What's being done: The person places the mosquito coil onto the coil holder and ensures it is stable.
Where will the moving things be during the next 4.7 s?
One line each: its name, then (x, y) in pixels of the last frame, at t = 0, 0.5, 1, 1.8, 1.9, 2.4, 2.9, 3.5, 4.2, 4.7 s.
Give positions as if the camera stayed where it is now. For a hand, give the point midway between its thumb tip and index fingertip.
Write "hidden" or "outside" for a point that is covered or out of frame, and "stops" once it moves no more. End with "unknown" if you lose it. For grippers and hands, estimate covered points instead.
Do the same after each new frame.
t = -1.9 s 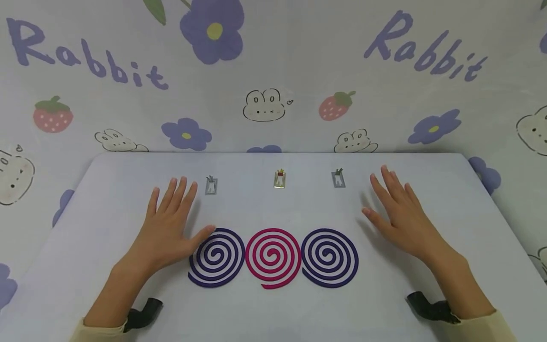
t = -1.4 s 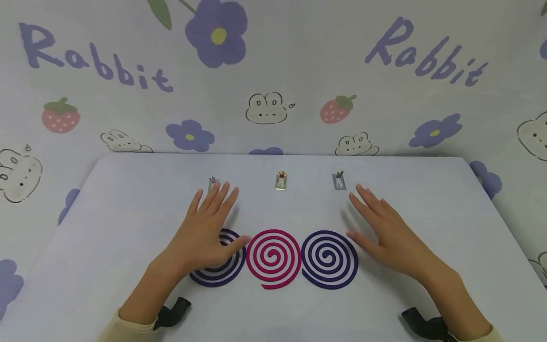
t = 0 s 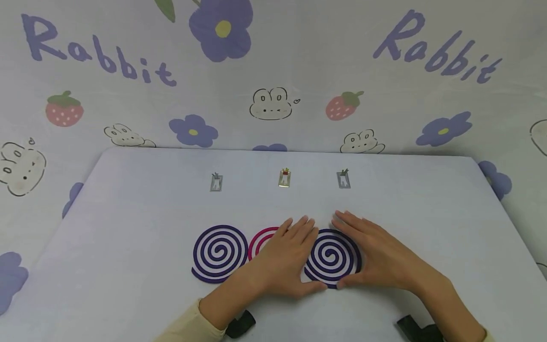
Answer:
purple mosquito coil: (332, 257) (332, 257) (332, 257) (337, 249) (338, 245) (340, 226) (341, 202) (345, 184) (349, 173) (350, 167)
right hand: (333, 244) (334, 249) (336, 250) (338, 241) (340, 238) (344, 223) (346, 203) (351, 183) (355, 158) (353, 152)

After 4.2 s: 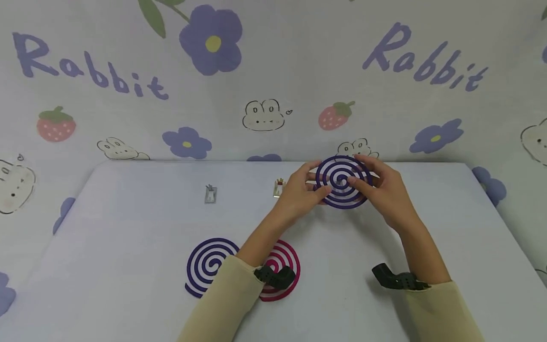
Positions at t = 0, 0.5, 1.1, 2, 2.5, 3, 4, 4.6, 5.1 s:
right hand: (349, 166) (347, 160) (347, 162) (348, 165) (347, 167) (347, 167) (346, 168) (342, 171) (341, 174)

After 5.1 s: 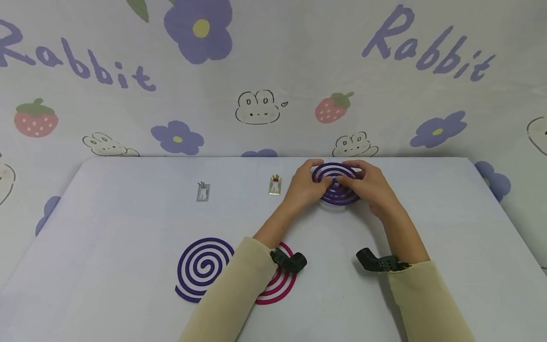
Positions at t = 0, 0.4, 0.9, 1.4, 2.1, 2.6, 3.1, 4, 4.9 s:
left hand: (325, 169) (325, 171) (326, 171) (325, 167) (325, 166) (327, 165) (329, 184) (270, 209) (264, 252)
right hand: (339, 170) (338, 171) (339, 172) (340, 168) (344, 166) (347, 160) (340, 160) (312, 191) (280, 254)

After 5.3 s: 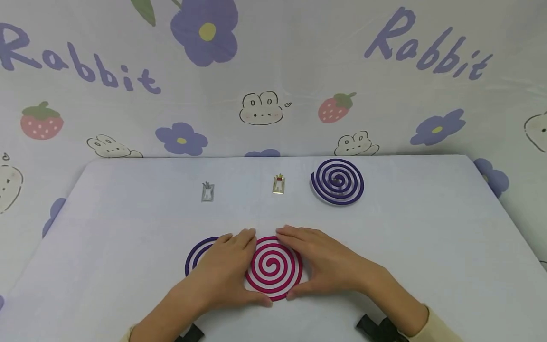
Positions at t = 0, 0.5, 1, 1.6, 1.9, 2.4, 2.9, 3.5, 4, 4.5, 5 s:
pink mosquito coil: (273, 267) (275, 268) (276, 267) (276, 268) (277, 265) (276, 260) (276, 253) (278, 242) (277, 222) (276, 205) (278, 187)
left hand: (272, 258) (272, 260) (271, 261) (272, 259) (273, 259) (273, 256) (273, 249) (273, 240) (272, 221) (271, 204) (271, 189)
right hand: (285, 256) (285, 256) (285, 256) (286, 254) (287, 254) (286, 252) (287, 246) (287, 237) (287, 220) (285, 205) (287, 189)

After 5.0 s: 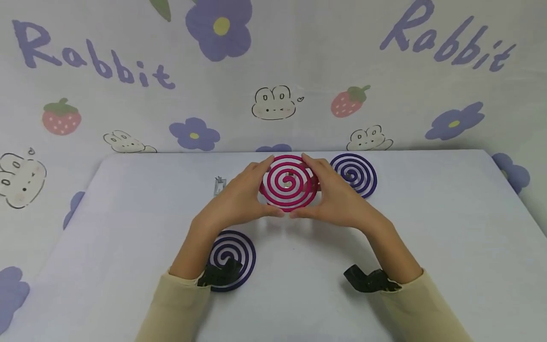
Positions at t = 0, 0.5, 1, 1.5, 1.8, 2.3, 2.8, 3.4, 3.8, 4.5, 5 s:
pink mosquito coil: (290, 182) (289, 170) (288, 159) (289, 155) (288, 156) (290, 161) (292, 167) (293, 169) (293, 171) (286, 175) (284, 177)
left hand: (283, 184) (284, 173) (282, 158) (280, 148) (279, 149) (280, 153) (281, 159) (282, 163) (282, 164) stops
right hand: (299, 184) (299, 174) (300, 163) (299, 160) (298, 153) (303, 151) (304, 155) (304, 159) (303, 161) (297, 164) (295, 165)

